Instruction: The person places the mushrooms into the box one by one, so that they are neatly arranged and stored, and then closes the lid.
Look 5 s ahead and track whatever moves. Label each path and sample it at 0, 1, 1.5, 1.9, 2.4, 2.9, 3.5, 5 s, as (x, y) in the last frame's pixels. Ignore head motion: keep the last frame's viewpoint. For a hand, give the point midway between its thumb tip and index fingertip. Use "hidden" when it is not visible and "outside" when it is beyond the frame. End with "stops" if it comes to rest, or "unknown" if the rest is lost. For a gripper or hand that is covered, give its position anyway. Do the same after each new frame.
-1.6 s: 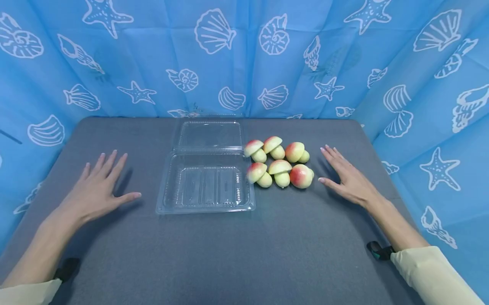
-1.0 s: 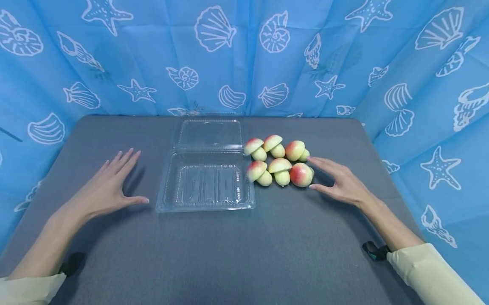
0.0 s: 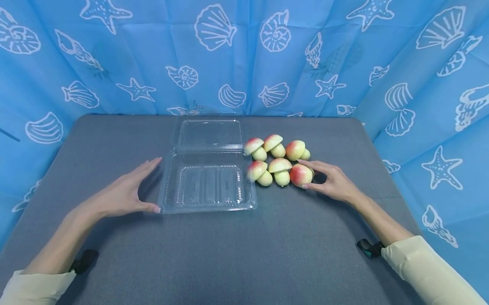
yellow and red toy mushroom: (302, 175) (305, 173) (293, 167) (281, 165) (257, 165) (233, 169) (207, 177) (185, 194)
right hand: (307, 176) (308, 169) (296, 165) (283, 163) (258, 164) (234, 169) (208, 177) (189, 189)

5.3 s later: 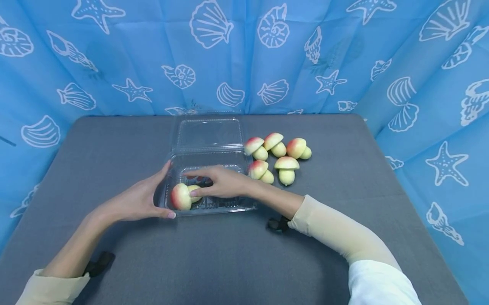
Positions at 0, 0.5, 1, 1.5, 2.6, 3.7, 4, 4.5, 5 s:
yellow and red toy mushroom: (287, 169) (287, 169) (287, 169) (287, 169) (287, 169) (284, 173) (286, 174) (290, 167) (275, 167)
right hand: (192, 184) (210, 174) (232, 163) (258, 158) (289, 165) (278, 176) (281, 176) (284, 168) (272, 167)

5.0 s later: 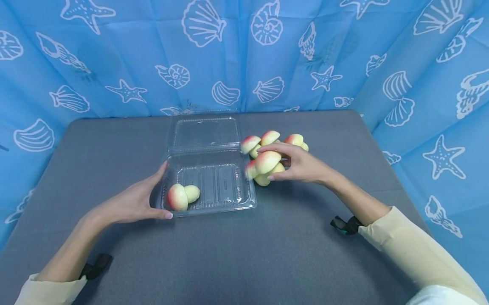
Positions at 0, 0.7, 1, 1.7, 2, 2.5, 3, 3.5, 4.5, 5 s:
yellow and red toy mushroom: (269, 164) (237, 172) (223, 179) (210, 191) (208, 194) stops
right hand: (268, 165) (236, 172) (224, 178) (212, 189) (211, 192) (212, 190) (221, 179) (246, 163) (296, 141) (306, 136)

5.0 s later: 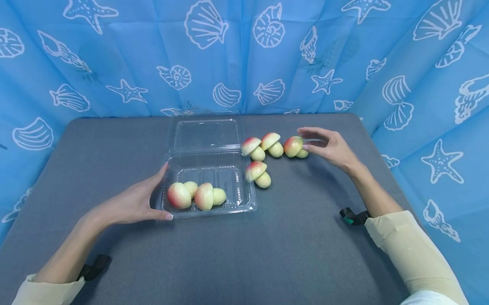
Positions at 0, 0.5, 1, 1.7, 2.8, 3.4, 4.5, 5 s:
yellow and red toy mushroom: (295, 147) (295, 147) (295, 144) (296, 143) (282, 152) (262, 163) (232, 193) (235, 195)
right hand: (306, 139) (304, 139) (299, 141) (297, 139) (281, 150) (261, 163) (231, 193) (233, 192)

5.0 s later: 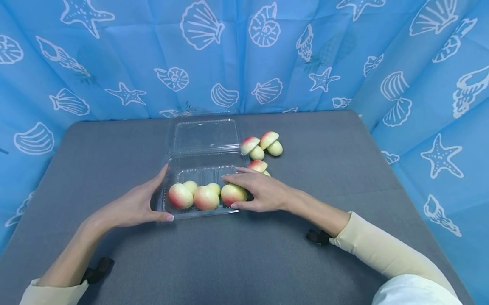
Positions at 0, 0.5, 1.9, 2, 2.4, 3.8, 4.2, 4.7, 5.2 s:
yellow and red toy mushroom: (259, 167) (259, 167) (259, 167) (257, 170) (256, 171) (253, 156) (236, 155) (218, 159) (208, 164)
right hand: (232, 192) (238, 179) (266, 171) (265, 172) (263, 175) (261, 157) (244, 157) (226, 161) (214, 164)

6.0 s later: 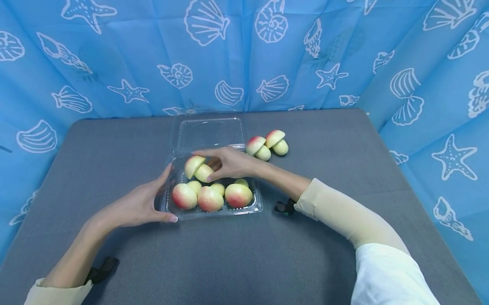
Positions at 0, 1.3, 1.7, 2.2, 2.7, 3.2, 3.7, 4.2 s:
right hand: (204, 167) (203, 169) (210, 167) (222, 161) (238, 152) (258, 144) (274, 138) (280, 137)

